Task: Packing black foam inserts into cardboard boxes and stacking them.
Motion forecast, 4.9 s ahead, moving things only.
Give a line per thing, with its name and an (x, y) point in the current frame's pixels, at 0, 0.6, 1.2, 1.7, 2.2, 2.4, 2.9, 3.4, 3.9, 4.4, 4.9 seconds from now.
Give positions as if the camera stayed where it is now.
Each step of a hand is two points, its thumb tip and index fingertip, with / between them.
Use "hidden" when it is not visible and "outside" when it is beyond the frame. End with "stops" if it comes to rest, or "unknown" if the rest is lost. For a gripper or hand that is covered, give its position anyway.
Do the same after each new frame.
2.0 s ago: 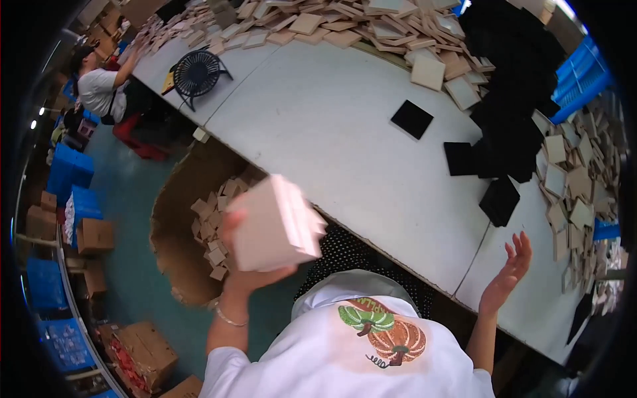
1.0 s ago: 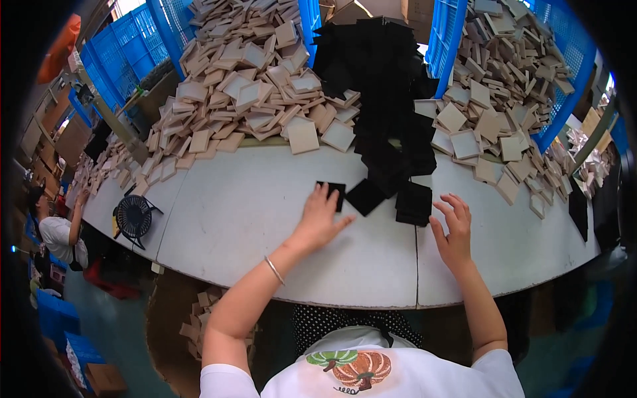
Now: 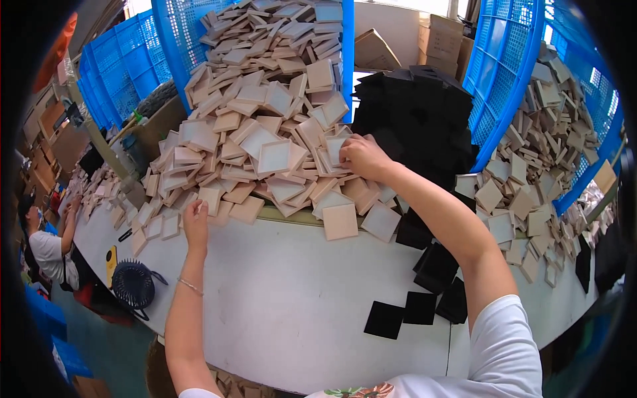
black foam insert: (384, 320) (384, 320) (384, 320) (384, 320) (384, 320) (384, 320) (384, 320) (390, 344) (415, 355) (397, 358) (405, 361)
pink box tray: hidden hidden hidden hidden (367, 290) (367, 290) (367, 290) (360, 296) (358, 336) (373, 349) (388, 352)
pink box lid: hidden (478, 273) hidden hidden hidden hidden (487, 284) (487, 284) (487, 284) (487, 284) (499, 271)
bunch of pink box trays: (269, 159) (269, 159) (256, 166) (244, 173) (270, 199) (290, 217) (341, 278) stops
left hand: (203, 203)/(199, 200) (166, 156)/(167, 153) (178, 173)/(173, 182) (173, 184)/(171, 175) (232, 206)/(217, 203) (254, 225)/(238, 216) (300, 293)/(276, 268) (391, 338)/(381, 325) (387, 376)/(380, 375) (393, 381)/(408, 349) (410, 386)/(419, 363)
right hand: (345, 162)/(345, 159) (485, 258)/(486, 251) (290, 119)/(305, 122) (265, 151)/(264, 142) (272, 184)/(267, 172) (299, 196)/(291, 184) (425, 217)/(409, 209) (409, 367)/(405, 357) (439, 376)/(436, 370) (409, 385)/(407, 376) (502, 285)/(502, 280)

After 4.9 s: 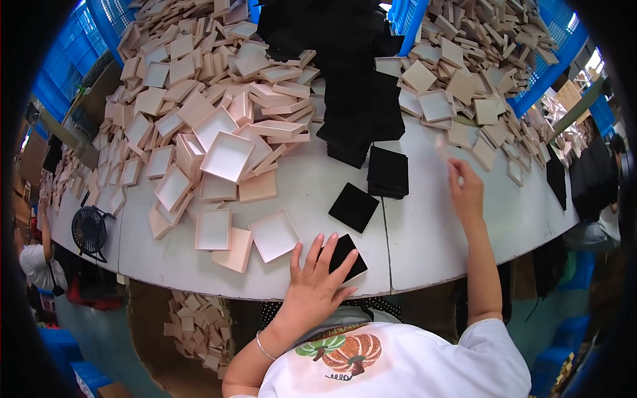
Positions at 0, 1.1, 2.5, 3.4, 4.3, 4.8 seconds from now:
black foam insert: (353, 207) (353, 207) (361, 225) (346, 263) hidden hidden
pink box tray: (274, 235) (274, 235) (337, 264) (346, 265) hidden hidden
pink box lid: (443, 151) (340, 279) hidden (282, 247) stops
pink box lid: hidden hidden (479, 153) (488, 150) (367, 261) (370, 266)
left hand: (352, 289)/(354, 255) (344, 296)/(336, 251) (345, 291)/(339, 254) (348, 285)/(342, 242) (346, 299)/(312, 234) (347, 307)/(342, 250)
right hand: (449, 168)/(450, 164) (345, 301)/(339, 257) (385, 249)/(384, 237) (480, 152)/(496, 140) (351, 298)/(334, 265) (346, 300)/(333, 261)

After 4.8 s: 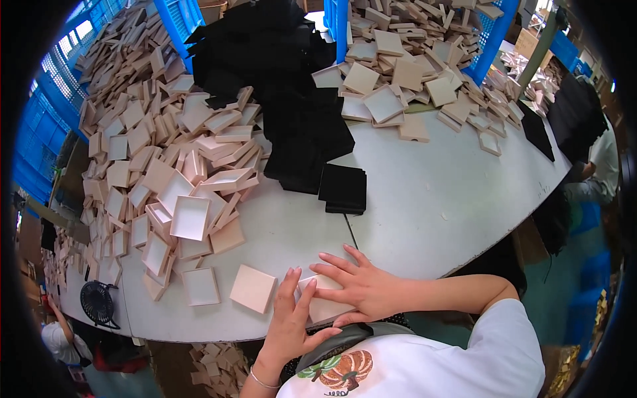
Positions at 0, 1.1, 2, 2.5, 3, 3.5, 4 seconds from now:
small black scrap: hidden hidden hidden hidden (490, 126) (490, 126) (464, 118)
left hand: (337, 328)/(312, 278) (318, 238)/(315, 208) (477, 82)/(462, 69) (479, 91)/(477, 88) (487, 115)/(486, 109) (441, 103)/(430, 102) (408, 113)/(392, 112)
right hand: (333, 322)/(309, 289) (499, 116)/(510, 116) (515, 165)/(518, 157) (517, 162)/(525, 153) (507, 120)/(510, 118) (480, 125)/(481, 118) (463, 134)/(461, 110)

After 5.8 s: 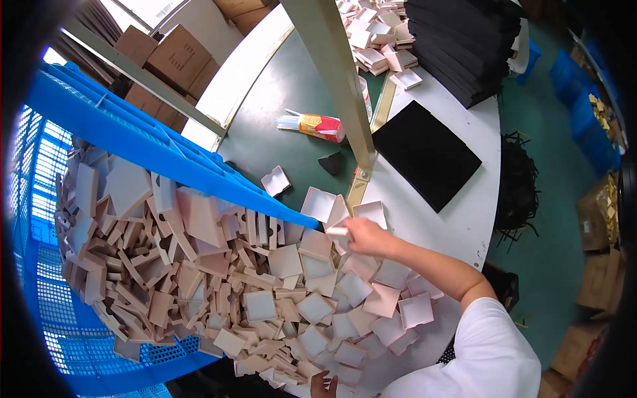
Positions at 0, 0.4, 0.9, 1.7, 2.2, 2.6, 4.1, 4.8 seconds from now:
pink box lid: (276, 181) (277, 180) (305, 178) hidden hidden hidden hidden hidden
bunch of pink box lids: hidden hidden hidden (273, 324) (273, 324) (279, 331) (309, 344) (326, 330)
left hand: (334, 379)/(327, 372) (330, 377)/(324, 371) (329, 381)/(321, 376) (294, 371)/(282, 369) (256, 332)/(248, 331) (313, 365)/(300, 358) (285, 351)/(280, 331) (264, 328)/(256, 326)
right hand: (347, 242)/(343, 232) (294, 189)/(285, 180) (319, 193)/(319, 187) (371, 307)/(367, 303) (335, 204)/(335, 186) (347, 258)/(341, 252) (321, 332)/(311, 327) (315, 269)/(320, 249)

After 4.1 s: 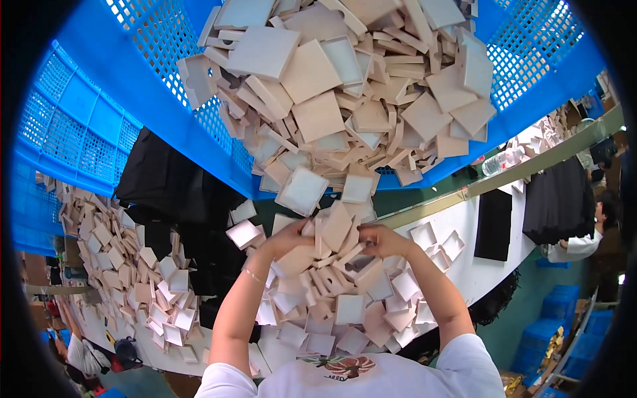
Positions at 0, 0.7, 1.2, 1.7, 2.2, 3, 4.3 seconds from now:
bunch of pink box lids: (328, 254) (334, 255) (354, 252) (363, 240) (358, 251) (337, 292) (316, 288)
left hand: (315, 242)/(317, 221) (290, 205)/(275, 196) (322, 226)/(324, 212) (346, 208)/(339, 198) (352, 218)/(353, 204) (282, 320)/(301, 288) (290, 264)/(293, 243)
right hand: (363, 254)/(356, 243) (385, 207)/(399, 199) (422, 226)/(418, 222) (418, 195)/(426, 185) (402, 211)/(397, 201) (366, 280)/(359, 258) (312, 260)/(310, 248)

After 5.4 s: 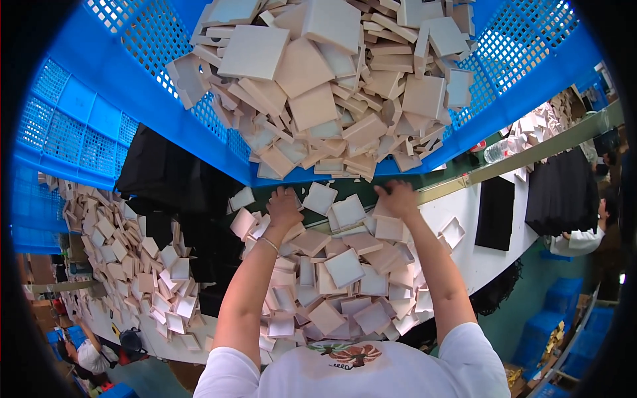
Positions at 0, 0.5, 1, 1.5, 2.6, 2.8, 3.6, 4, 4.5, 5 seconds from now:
pink box lid: hidden hidden hidden (392, 212) (351, 266) (307, 288) stops
left hand: (303, 215)/(290, 192) (281, 250)/(278, 243) (261, 212)/(253, 208) (269, 205)/(259, 193) (244, 178)/(221, 162) (238, 182)/(215, 166) (235, 165)/(229, 163) stops
right hand: (375, 189)/(387, 189) (330, 205)/(339, 198) (350, 211)/(352, 202) (398, 199)/(410, 192) (373, 264)/(371, 250) (399, 207)/(399, 203) (398, 230)/(404, 215) (347, 202)/(356, 192) (349, 199)/(355, 194) (409, 176)/(418, 170)

